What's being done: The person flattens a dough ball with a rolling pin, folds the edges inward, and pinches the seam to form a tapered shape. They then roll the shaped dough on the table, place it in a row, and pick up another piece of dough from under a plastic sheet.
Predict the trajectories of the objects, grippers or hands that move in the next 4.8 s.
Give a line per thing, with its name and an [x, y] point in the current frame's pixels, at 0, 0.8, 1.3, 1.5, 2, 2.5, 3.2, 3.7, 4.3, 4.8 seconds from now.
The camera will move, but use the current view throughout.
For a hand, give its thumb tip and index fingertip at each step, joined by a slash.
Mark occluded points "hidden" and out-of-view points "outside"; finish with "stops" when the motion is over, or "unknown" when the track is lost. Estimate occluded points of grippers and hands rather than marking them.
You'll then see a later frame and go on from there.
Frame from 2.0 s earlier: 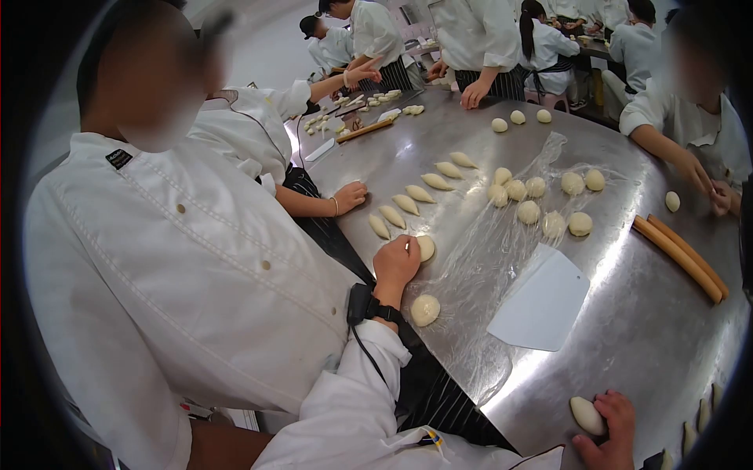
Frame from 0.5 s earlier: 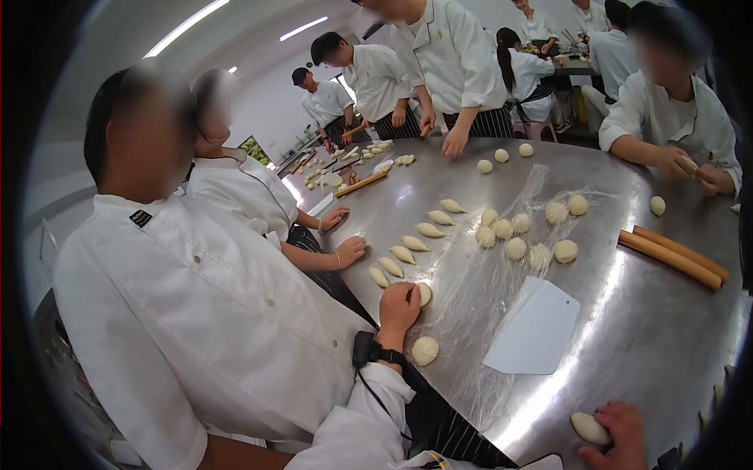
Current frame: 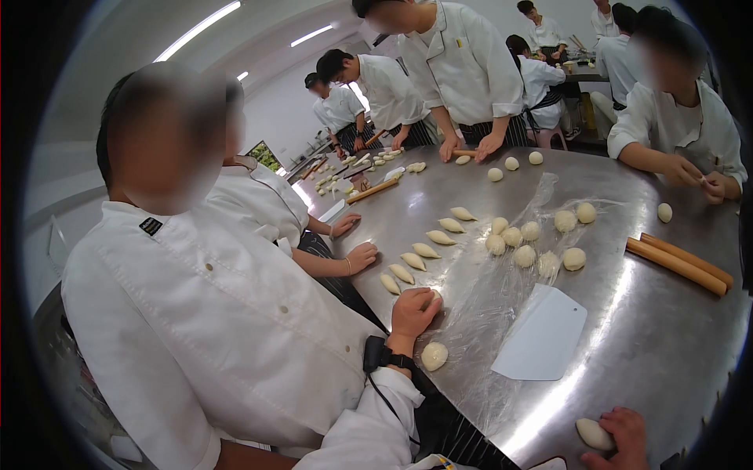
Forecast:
left hand: [437, 301]/[432, 295] [433, 304]/[433, 302] [435, 304]/[434, 301] [430, 299]/[428, 296] [431, 300]/[429, 301] [425, 301]/[425, 299] [430, 302]/[429, 295] [433, 300]/[425, 292] [439, 302]/[430, 297] [414, 294]/[408, 298]

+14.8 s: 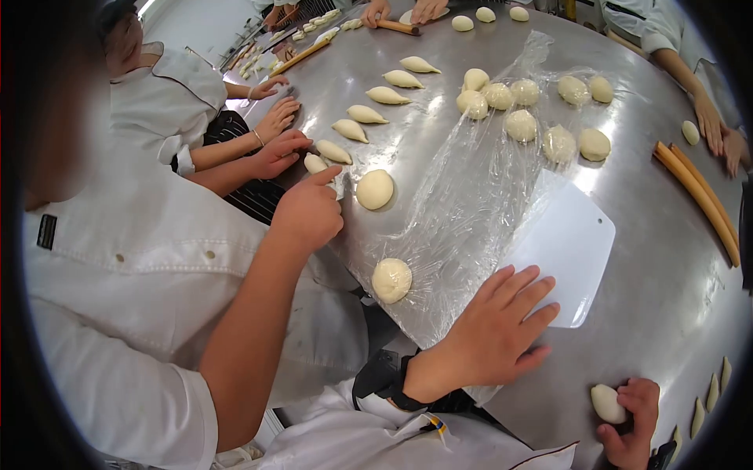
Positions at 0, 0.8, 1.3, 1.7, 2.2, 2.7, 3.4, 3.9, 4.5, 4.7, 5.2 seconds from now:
tapered dough piece: [608, 403] [609, 403] [609, 404] [608, 404] [607, 403] [606, 405] [601, 407] [612, 401] [649, 355] [649, 357] [649, 368]
left hand: [542, 348]/[555, 307] [539, 358]/[550, 316] [541, 360]/[551, 317] [540, 360]/[552, 316] [538, 359]/[549, 318] [539, 356]/[548, 319] [539, 355]/[543, 336] [542, 373]/[556, 358] [627, 350]/[650, 325] [630, 364]/[660, 342] [614, 403]/[660, 318]
right hand: [605, 427]/[620, 396] [589, 433]/[617, 385] [597, 429]/[621, 386] [603, 422]/[615, 391] [603, 421]/[615, 390] [600, 424]/[612, 396] [590, 421]/[609, 396] [599, 411]/[625, 385] [640, 383]/[674, 351] [641, 376]/[661, 353] [628, 389]/[688, 337]

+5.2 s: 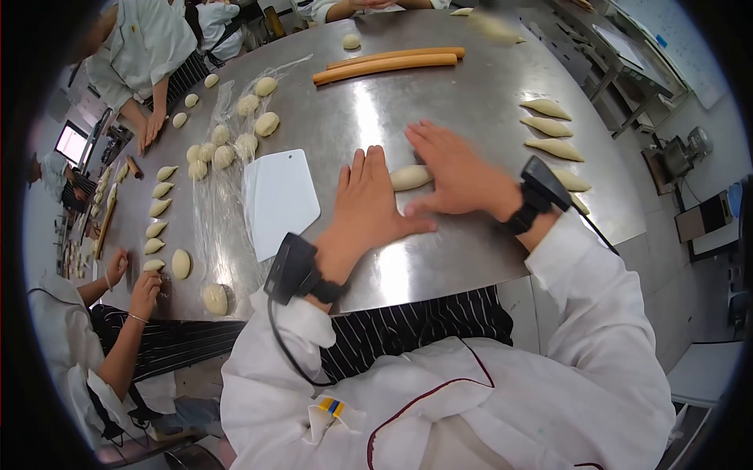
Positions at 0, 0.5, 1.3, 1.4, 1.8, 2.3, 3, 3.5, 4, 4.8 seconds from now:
tapered dough piece: [409, 177] [410, 179] [419, 207] [416, 185] [415, 190] [411, 180] [415, 201] [413, 190] [420, 218] [429, 267]
left hand: [425, 222]/[376, 151] [432, 228]/[389, 149] [446, 265]/[397, 190] [447, 234]/[393, 163] [441, 234]/[391, 167] [435, 221]/[385, 160] [430, 249]/[382, 182] [428, 239]/[378, 170] [434, 276]/[407, 196] [408, 279]/[420, 248]
right hand: [407, 203]/[413, 131] [400, 205]/[413, 143] [421, 244]/[425, 170] [409, 211]/[421, 147] [410, 218]/[420, 156] [408, 201]/[421, 146] [413, 227]/[431, 161] [411, 221]/[431, 156] [429, 258]/[418, 193] [444, 279]/[427, 248]

